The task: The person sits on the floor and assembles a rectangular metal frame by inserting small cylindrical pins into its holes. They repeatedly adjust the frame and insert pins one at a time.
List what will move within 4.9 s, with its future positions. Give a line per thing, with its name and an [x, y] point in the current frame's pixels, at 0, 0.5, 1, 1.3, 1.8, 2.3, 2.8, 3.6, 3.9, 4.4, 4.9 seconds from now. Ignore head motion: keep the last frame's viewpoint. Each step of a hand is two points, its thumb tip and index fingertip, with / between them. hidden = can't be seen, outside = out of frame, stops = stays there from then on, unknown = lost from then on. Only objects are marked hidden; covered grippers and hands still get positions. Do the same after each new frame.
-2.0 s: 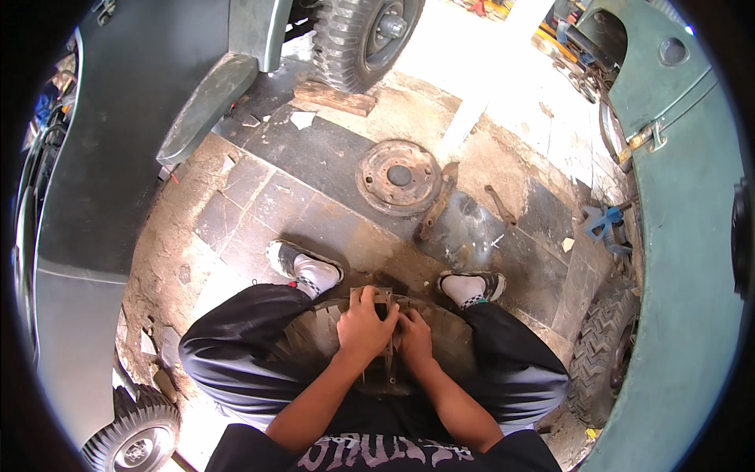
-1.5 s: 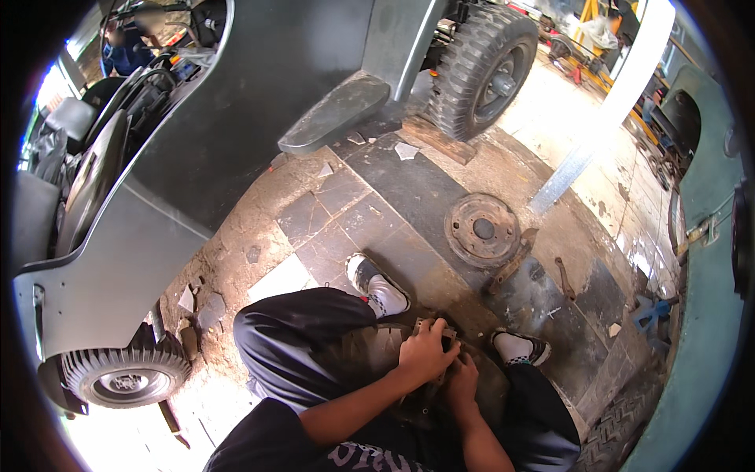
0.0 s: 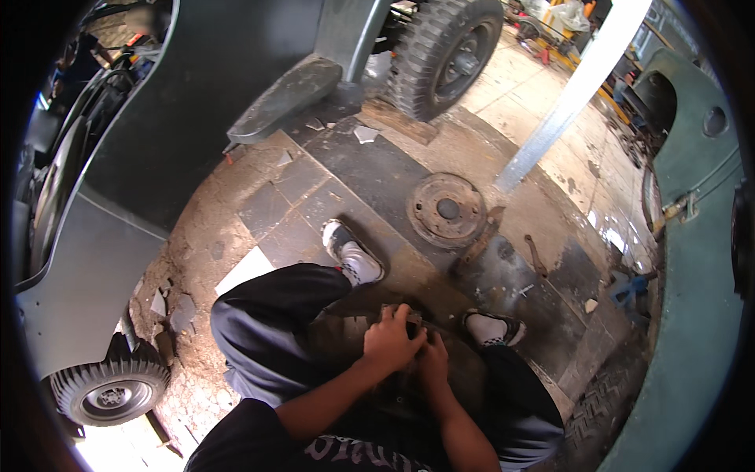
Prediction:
left hand: [423, 330]/[404, 311] [425, 332]/[407, 311] [422, 332]/[405, 311] [423, 333]/[406, 313] [423, 330]/[407, 309] [426, 334]/[409, 311] [426, 338]/[409, 314] [420, 332]/[402, 306] [422, 346]/[408, 318] [425, 339]/[407, 314] [426, 341]/[408, 314]

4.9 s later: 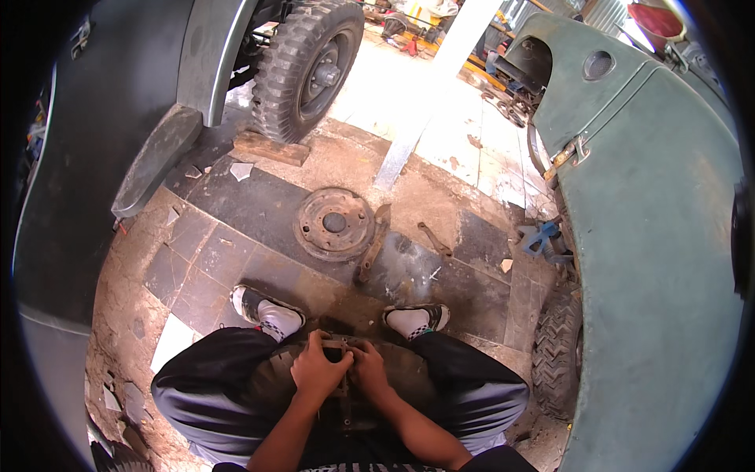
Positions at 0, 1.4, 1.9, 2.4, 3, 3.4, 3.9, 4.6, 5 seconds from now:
right hand: [347, 358]/[345, 346] [346, 368]/[341, 356] [344, 359]/[339, 348] [342, 357]/[335, 341] [344, 368]/[338, 358] stops

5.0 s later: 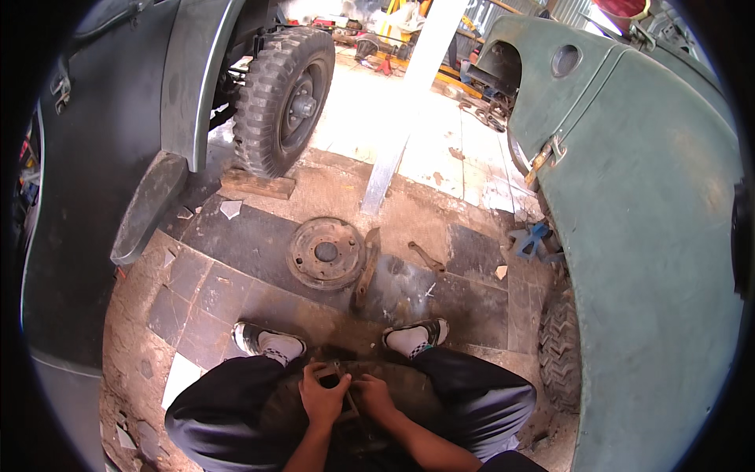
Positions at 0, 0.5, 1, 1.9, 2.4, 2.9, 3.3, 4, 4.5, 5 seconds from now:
right hand: [357, 392]/[349, 383] [355, 393]/[346, 381] [347, 383]/[346, 372] [356, 403]/[355, 393] [356, 408]/[355, 398] [353, 404]/[351, 393] [353, 403]/[353, 394] [355, 409]/[354, 400] [350, 396]/[349, 385] [356, 409]/[355, 400]

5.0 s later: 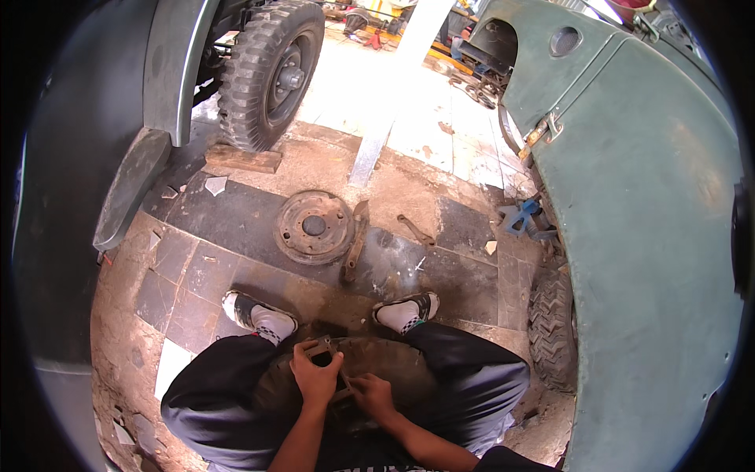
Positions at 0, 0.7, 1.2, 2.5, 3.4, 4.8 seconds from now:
right hand: [350, 388]/[349, 378] [349, 387]/[349, 376] [351, 387]/[347, 379] [344, 370]/[339, 361] [335, 357]/[331, 344] [340, 355]/[335, 344]

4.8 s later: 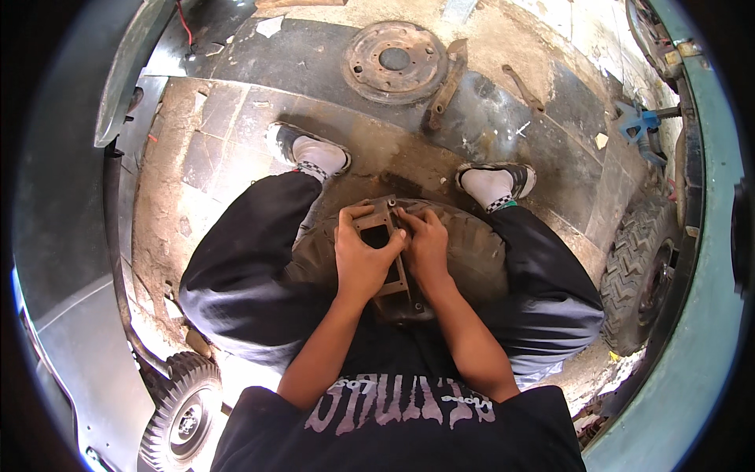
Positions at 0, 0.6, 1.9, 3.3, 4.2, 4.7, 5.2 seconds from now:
right hand: [403, 223]/[399, 209] [402, 223]/[399, 207] [403, 236]/[399, 223] [429, 226]/[433, 215] [418, 243]/[408, 239] [416, 235]/[409, 227] [407, 215]/[405, 209]

